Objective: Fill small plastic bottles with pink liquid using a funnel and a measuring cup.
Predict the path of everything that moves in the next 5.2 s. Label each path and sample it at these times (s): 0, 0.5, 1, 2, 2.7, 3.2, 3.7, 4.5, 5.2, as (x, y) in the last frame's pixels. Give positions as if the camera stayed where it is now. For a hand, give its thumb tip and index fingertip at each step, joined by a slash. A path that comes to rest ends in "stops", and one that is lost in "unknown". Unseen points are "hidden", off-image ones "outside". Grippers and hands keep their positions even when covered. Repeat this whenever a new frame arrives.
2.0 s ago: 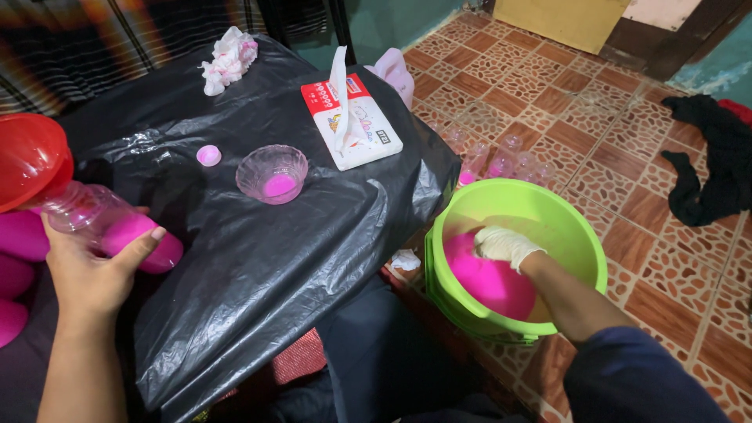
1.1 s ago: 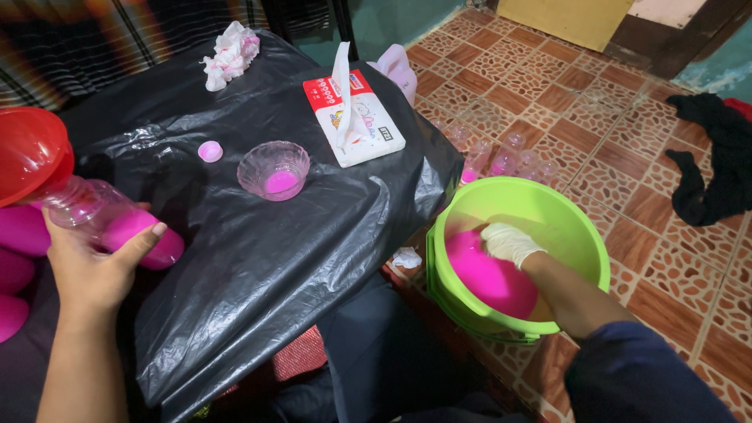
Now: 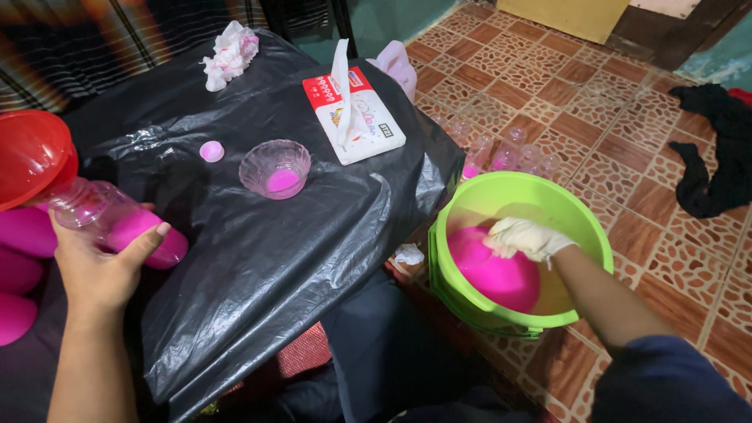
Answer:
small clear plastic measuring cup: (479, 244) (500, 225) (504, 223) (511, 218) (514, 217) (512, 219) (513, 217) stops
left hand: (165, 227)/(95, 194) (164, 229)/(98, 197) (165, 227)/(99, 194) (164, 226)/(118, 196) (163, 227)/(131, 205) (162, 228)/(134, 207) (163, 227)/(123, 202) stops
right hand: (482, 242)/(486, 251) (511, 222)/(513, 230) (515, 220)/(522, 231) (530, 216)/(530, 224) (530, 217)/(528, 223) (530, 216)/(531, 225) stops

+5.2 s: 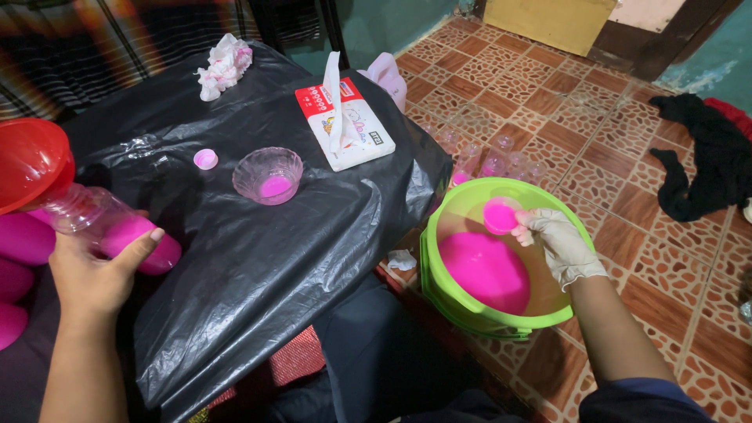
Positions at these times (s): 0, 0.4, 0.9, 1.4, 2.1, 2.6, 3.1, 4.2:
left hand: (157, 231)/(123, 210) (157, 232)/(115, 206) (158, 233)/(125, 211) (157, 232)/(115, 206) (158, 232)/(122, 209) (158, 232)/(113, 206) (158, 231)/(111, 204) (156, 232)/(105, 205)
right hand: (515, 215)/(515, 226) (518, 216)/(517, 225) (516, 217)/(518, 232) (516, 220)/(518, 231) (517, 220)/(514, 226) (519, 216)/(517, 225) (516, 221)/(516, 227) (543, 299)/(543, 307)

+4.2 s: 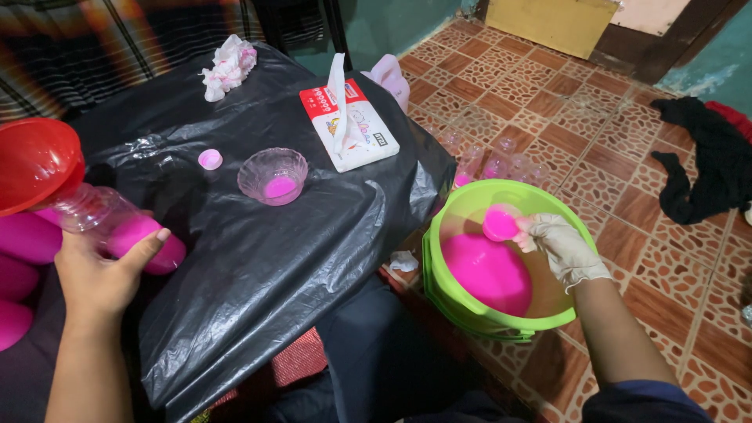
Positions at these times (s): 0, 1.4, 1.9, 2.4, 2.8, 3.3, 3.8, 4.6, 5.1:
small clear plastic measuring cup: (503, 222) (504, 223) (504, 221) (505, 221) (509, 222) (510, 230) (507, 237) (526, 199) (289, 47)
left hand: (162, 233)/(111, 206) (161, 234)/(114, 206) (160, 236)/(116, 207) (162, 233)/(112, 204) (161, 235)/(112, 204) (161, 234)/(114, 207) (161, 235)/(113, 208) (164, 237)/(122, 206) (182, 236)/(136, 199)
right hand: (547, 302)/(547, 309) (520, 223)/(518, 230) (519, 221)/(518, 230) (518, 213)/(518, 223) (525, 220)/(525, 229) (525, 233)/(522, 238) (522, 238)/(524, 251) (547, 197)/(545, 208) (321, 18)/(341, 30)

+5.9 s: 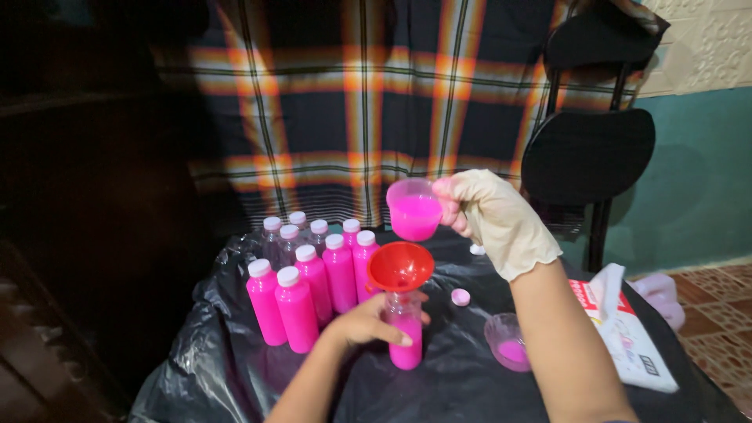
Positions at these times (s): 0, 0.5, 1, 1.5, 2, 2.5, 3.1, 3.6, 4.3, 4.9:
small clear plastic measuring cup: (415, 209) (397, 190) (382, 184) (381, 187) (381, 188) (382, 190) stops
left hand: (414, 350)/(429, 306) (407, 328)/(410, 292) (401, 315)/(398, 289) (397, 308)/(396, 281) (396, 307)/(391, 283) stops
right hand: (433, 183)/(445, 198) (415, 178)/(428, 194) (401, 165)/(412, 183) (398, 168)/(407, 183) (399, 171)/(406, 184) (398, 172)/(407, 188) stops

